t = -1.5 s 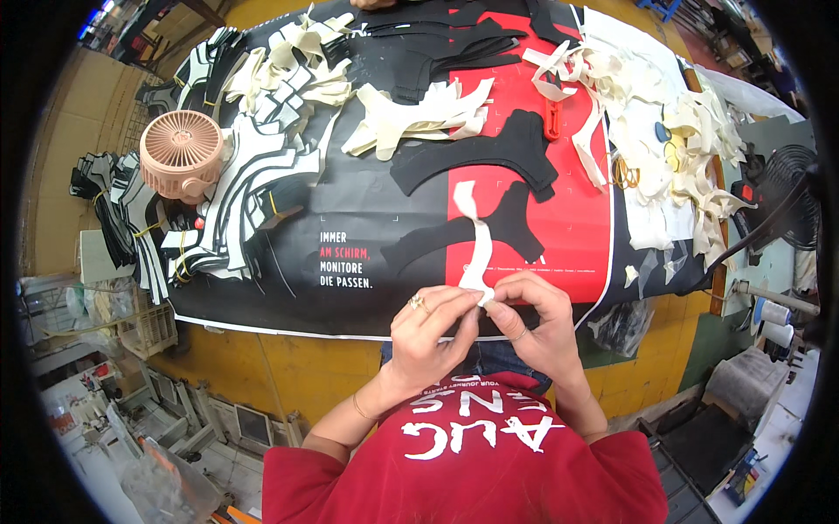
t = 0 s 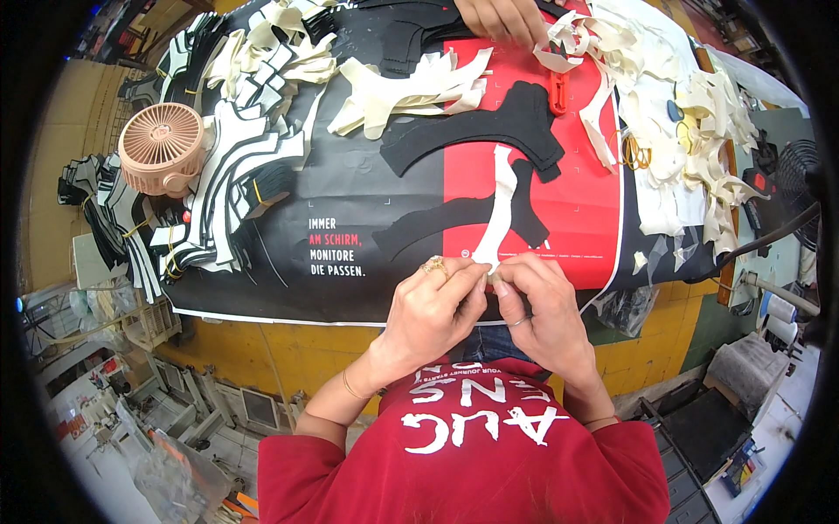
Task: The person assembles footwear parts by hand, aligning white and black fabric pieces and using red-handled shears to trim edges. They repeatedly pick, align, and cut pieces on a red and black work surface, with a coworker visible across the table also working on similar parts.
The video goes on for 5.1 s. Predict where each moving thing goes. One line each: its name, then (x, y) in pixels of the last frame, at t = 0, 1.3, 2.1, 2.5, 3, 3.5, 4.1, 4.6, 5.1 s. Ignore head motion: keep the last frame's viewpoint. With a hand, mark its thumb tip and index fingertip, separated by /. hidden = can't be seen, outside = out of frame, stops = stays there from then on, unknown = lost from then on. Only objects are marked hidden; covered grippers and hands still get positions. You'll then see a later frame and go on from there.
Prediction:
white Y-shaped fabric piece: (498, 225) (424, 282) (176, 303) (405, 300) (493, 268) (510, 210) (498, 213) (500, 213) (507, 216)
left hand: (476, 281)/(482, 265) (342, 240)/(361, 269) (137, 322)/(139, 281) (313, 264)/(347, 286) (477, 283)/(489, 264) (471, 223)/(480, 206) (465, 217)/(467, 207) stops
right hand: (496, 286)/(499, 277) (463, 302)/(474, 307) (466, 348)/(489, 333) (452, 348)/(467, 321) (482, 305)/(517, 202) (530, 206)/(534, 199) (519, 203)/(522, 190) (518, 206)/(522, 188) (541, 237)/(556, 196)

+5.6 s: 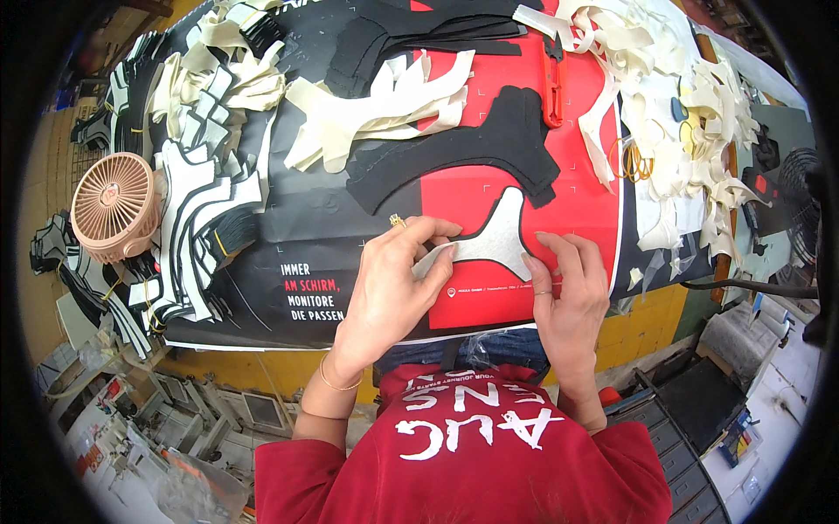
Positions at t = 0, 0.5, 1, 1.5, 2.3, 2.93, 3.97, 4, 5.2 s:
white Y-shaped fabric piece: (496, 241) (478, 251) (473, 250) (461, 253) (460, 253) (470, 254) (475, 250) stops
left hand: (450, 252)/(453, 231) (426, 268)/(420, 244) (409, 271)/(396, 252) (408, 275)/(394, 259) (408, 264)/(389, 248) (386, 286)/(373, 272) (399, 300)/(358, 260) (399, 300)/(358, 259) (369, 318)/(366, 281)
right hand: (537, 262)/(551, 232) (464, 294)/(488, 224) (466, 295)/(484, 227) unknown

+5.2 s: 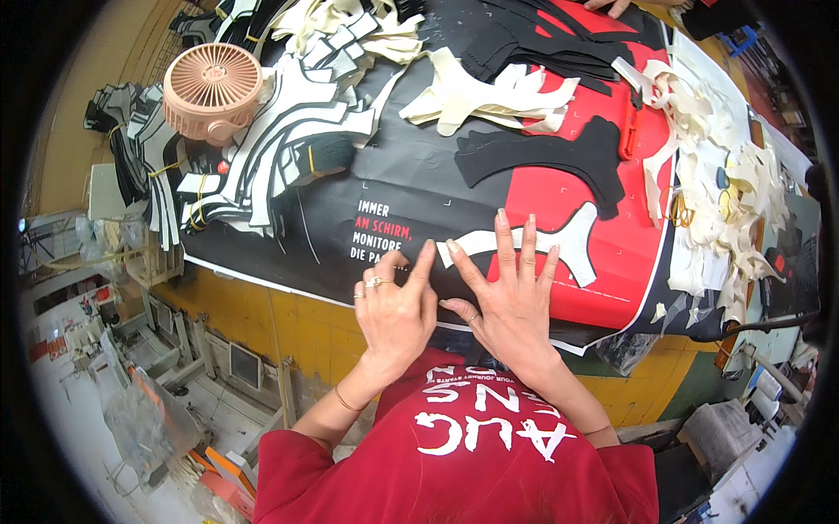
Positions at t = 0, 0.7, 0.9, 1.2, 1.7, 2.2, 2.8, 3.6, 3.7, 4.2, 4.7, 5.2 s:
white Y-shaped fabric piece: (544, 241) (528, 241) (547, 247) (511, 296) (300, 125) (278, 153) (292, 116) stops
black Y-shaped fabric piece: (548, 231) (548, 231) (554, 243) (513, 298) (300, 132) (272, 162) hidden hidden hidden hidden hidden hidden
black Y-shaped fabric piece: (577, 152) (577, 152) (577, 152) (577, 152) (577, 152) (577, 152) (577, 152) (584, 155) (584, 149) (554, 236) (558, 223) (554, 216)
left hand: (416, 283)/(429, 246) (486, 293)/(455, 232) (549, 281)/(530, 207) (502, 298)/(514, 272) (325, 126)/(285, 97) (317, 163)/(269, 134) (310, 160)/(262, 142) (554, 157)/(551, 121) (551, 152)/(548, 120) (511, 248)/(511, 208) (519, 250)/(529, 215) (716, 205)/(691, 239)
right hand: (446, 304)/(452, 247) (510, 281)/(547, 226) (622, 293)/(622, 239) (618, 259)/(610, 246) (589, 244)/(587, 236) (284, 176)/(276, 118) (295, 141)/(324, 64) (587, 185)/(607, 171) (588, 182)/(605, 167) (573, 281)/(577, 262) (696, 250)/(703, 228) (722, 233)/(717, 229)

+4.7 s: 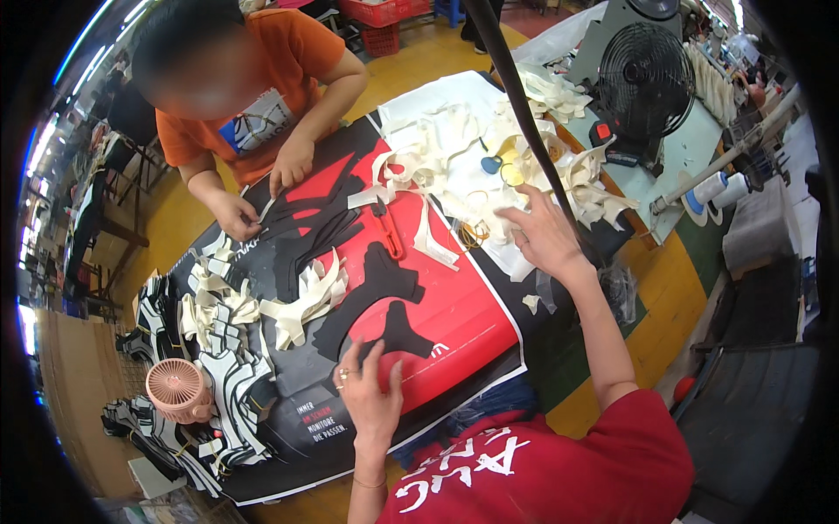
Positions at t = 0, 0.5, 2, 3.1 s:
cream backing paper scraps: (505, 216) (503, 209) (499, 215) (528, 182)
left hand: (397, 366)/(380, 346) (474, 207)/(497, 238) (468, 220)/(465, 195) (527, 215)/(518, 200)
right hand: (520, 231)/(507, 214) (506, 208)/(507, 206) (528, 214)/(528, 209) (554, 173)/(554, 167)

